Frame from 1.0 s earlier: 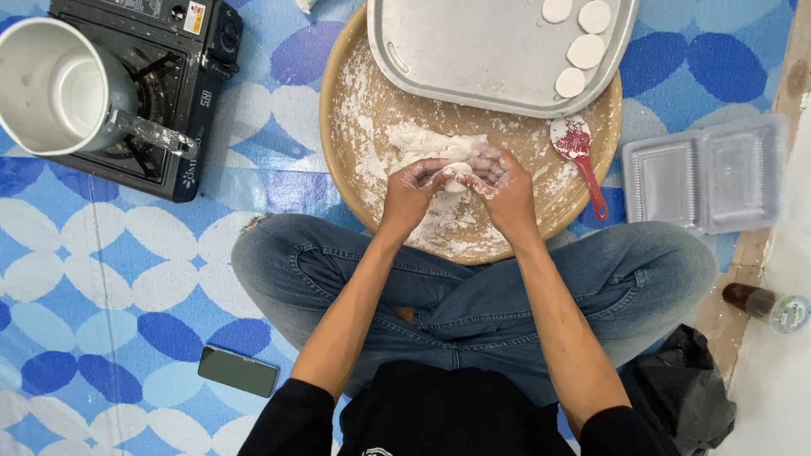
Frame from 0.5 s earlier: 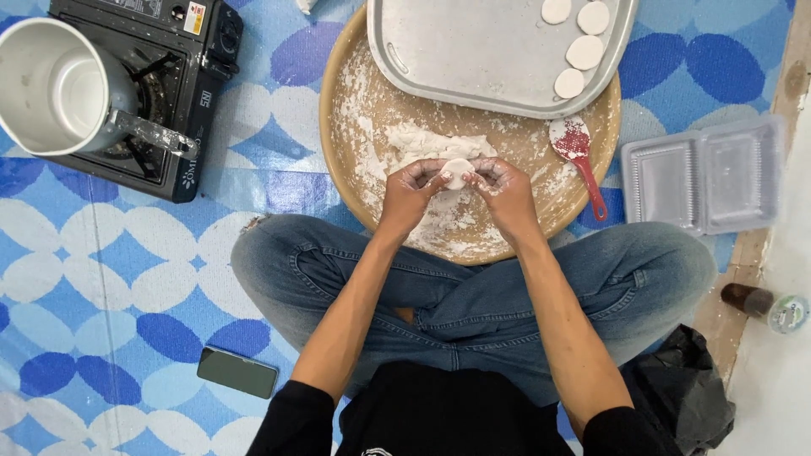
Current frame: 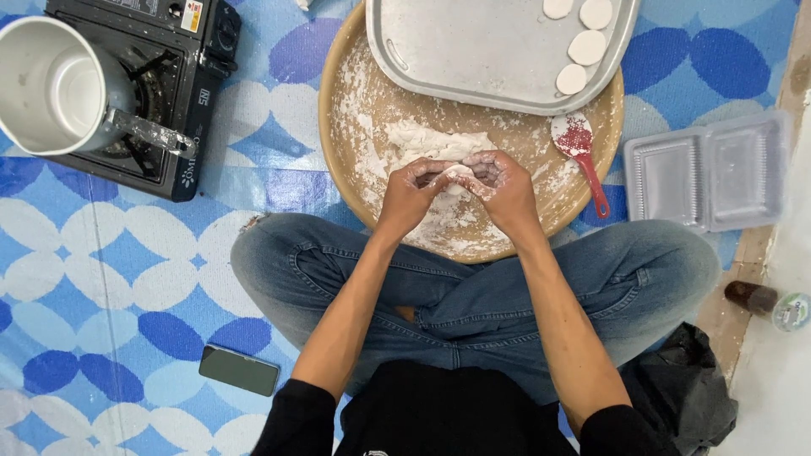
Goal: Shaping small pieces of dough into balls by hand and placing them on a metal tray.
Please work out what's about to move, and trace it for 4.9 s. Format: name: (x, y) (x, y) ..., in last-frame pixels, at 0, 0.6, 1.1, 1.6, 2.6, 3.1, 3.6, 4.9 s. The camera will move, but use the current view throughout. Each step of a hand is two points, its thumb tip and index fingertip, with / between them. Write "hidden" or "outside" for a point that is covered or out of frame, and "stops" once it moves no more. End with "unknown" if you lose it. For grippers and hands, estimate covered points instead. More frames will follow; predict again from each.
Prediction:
small white dough disc: (457, 175) (459, 184) (456, 177) (461, 177) (544, 51) stops
left hand: (453, 180)/(451, 164) (451, 177)/(450, 167) (449, 171)/(443, 152) (453, 177)/(448, 158) (537, 64)/(527, 41) (531, 67)/(529, 24) (530, 69)/(529, 25) (464, 132)/(449, 92)
right hand: (458, 180)/(470, 160) (467, 169)/(467, 160) (458, 182)/(468, 158) (471, 167)/(472, 159) (563, 44)/(564, 34) (552, 72)/(575, 43) (558, 65)/(580, 33) (563, 36)/outside

